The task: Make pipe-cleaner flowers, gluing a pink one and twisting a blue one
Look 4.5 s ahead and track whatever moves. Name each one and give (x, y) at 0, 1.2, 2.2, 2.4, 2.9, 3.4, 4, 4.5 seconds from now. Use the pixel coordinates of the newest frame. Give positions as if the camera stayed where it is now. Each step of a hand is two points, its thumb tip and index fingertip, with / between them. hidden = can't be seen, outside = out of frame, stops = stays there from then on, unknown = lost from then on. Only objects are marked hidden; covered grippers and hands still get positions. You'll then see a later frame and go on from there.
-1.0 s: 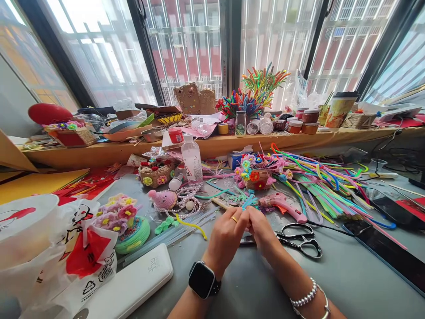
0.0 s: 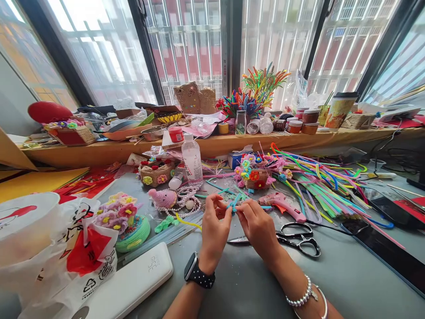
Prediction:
blue pipe-cleaner flower: (234, 205) (236, 204) (237, 204) (237, 206) (240, 208) (234, 206) (231, 207) (230, 219)
left hand: (230, 208)/(224, 200) (232, 207)/(226, 206) (233, 207)/(224, 207) (235, 207)/(224, 207) (236, 207)/(222, 206) (232, 206)/(222, 202) (233, 208)/(226, 201) (236, 222)/(230, 212)
right hand: (239, 211)/(236, 212) (240, 211)/(235, 209) (241, 206)/(241, 211) (241, 205)/(240, 212) (243, 208)/(242, 210) (246, 205)/(242, 205) (237, 210)/(237, 210) (234, 212)/(236, 220)

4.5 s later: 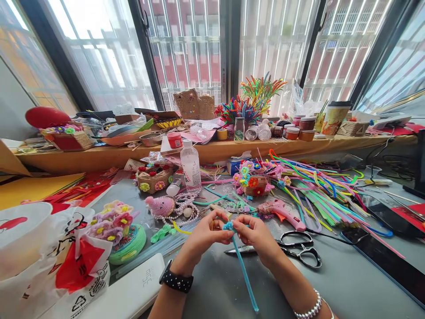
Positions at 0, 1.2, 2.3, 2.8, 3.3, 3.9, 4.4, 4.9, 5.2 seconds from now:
blue pipe-cleaner flower: (230, 228) (231, 218) (223, 211) (223, 213) (229, 214) (233, 217) (234, 219) (235, 220) (236, 224)
left hand: (235, 231)/(229, 221) (230, 213)/(227, 215) (224, 208)/(221, 207) (224, 210)/(220, 212) (231, 213)/(228, 212) (241, 220)/(238, 215) (241, 224)/(240, 223) (240, 228)/(240, 233) (242, 231)/(242, 236)
right hand: (233, 220)/(235, 228) (239, 217)/(240, 212) (237, 216)/(237, 225) (235, 223)/(232, 226) (238, 217)/(237, 225) (240, 215)/(240, 218) (238, 217)/(242, 226) (239, 217)/(245, 231) (239, 219)/(247, 234)

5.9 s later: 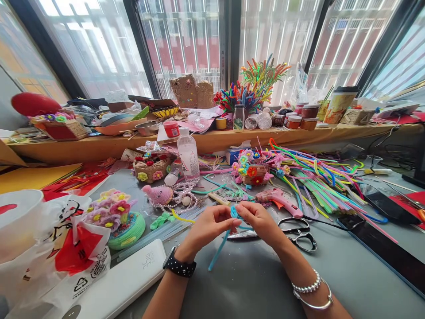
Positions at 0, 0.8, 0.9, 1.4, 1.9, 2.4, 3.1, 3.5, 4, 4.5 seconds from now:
blue pipe-cleaner flower: (234, 214) (228, 201) (228, 202) (228, 203) (226, 202) (228, 203) (231, 206) (231, 211) (227, 202) (232, 201)
left hand: (241, 220)/(240, 223) (227, 202)/(225, 204) (229, 205)/(228, 199) (229, 203)/(228, 203) (227, 201)/(224, 202) (229, 202)/(227, 203) (233, 204)/(231, 204) (235, 207)/(232, 211) (226, 199)/(222, 205) (229, 202)/(230, 201)
right hand: (236, 207)/(243, 220) (238, 207)/(238, 206) (241, 202)/(241, 203) (238, 205)/(238, 203) (231, 210)/(232, 214) (239, 203)/(239, 202) (241, 200)/(238, 208) (234, 206)/(236, 212) (236, 206)/(233, 203) (240, 204)/(240, 196)

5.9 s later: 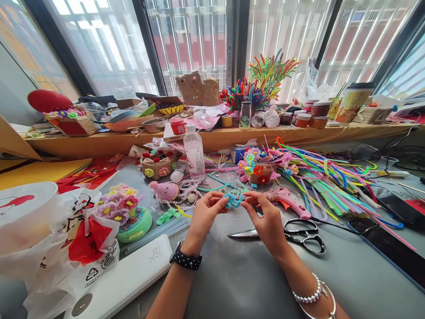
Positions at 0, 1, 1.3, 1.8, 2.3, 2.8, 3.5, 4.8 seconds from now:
left hand: (230, 198)/(226, 198) (231, 198)/(228, 196) (227, 195)/(224, 193) (236, 202)/(235, 199) (238, 201)/(238, 201) (242, 203)/(239, 197) (245, 205)/(243, 205) (247, 210)/(239, 203)
right hand: (245, 203)/(244, 196) (248, 203)/(243, 197) (239, 206)/(234, 208) (238, 208)/(235, 210) (243, 202)/(243, 205) (246, 199)/(246, 203) (247, 200)/(249, 204) (245, 200)/(245, 203)

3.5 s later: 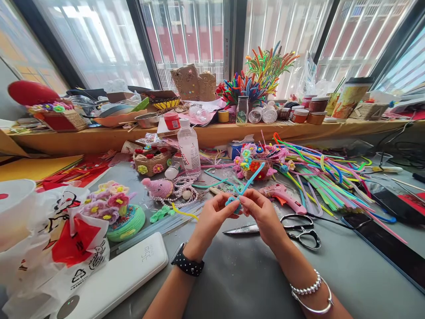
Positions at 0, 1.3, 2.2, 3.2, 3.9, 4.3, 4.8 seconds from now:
left hand: (240, 202)/(238, 202) (242, 207)/(233, 200) (239, 206)/(231, 203) (232, 197)/(230, 202) (233, 198)/(230, 201) (232, 196)/(233, 200) (231, 195)/(233, 198)
right hand: (242, 197)/(243, 201) (240, 197)/(240, 200) (238, 200)/(241, 208) (240, 197)/(239, 202) (238, 204)/(235, 205) (241, 200)/(240, 192) (242, 202)/(232, 196)

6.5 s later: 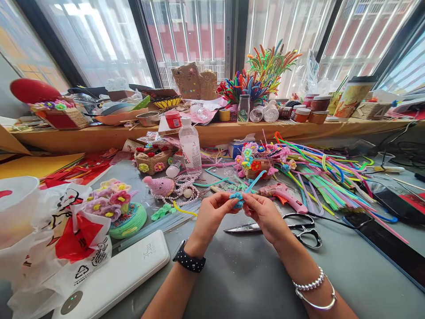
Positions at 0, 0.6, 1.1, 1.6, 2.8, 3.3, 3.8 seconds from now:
right hand: (243, 195)/(242, 205) (245, 200)/(239, 195) (243, 200)/(241, 200) (242, 198)/(245, 204) (243, 200)/(244, 205) (248, 197)/(246, 211) (242, 201)/(237, 197)

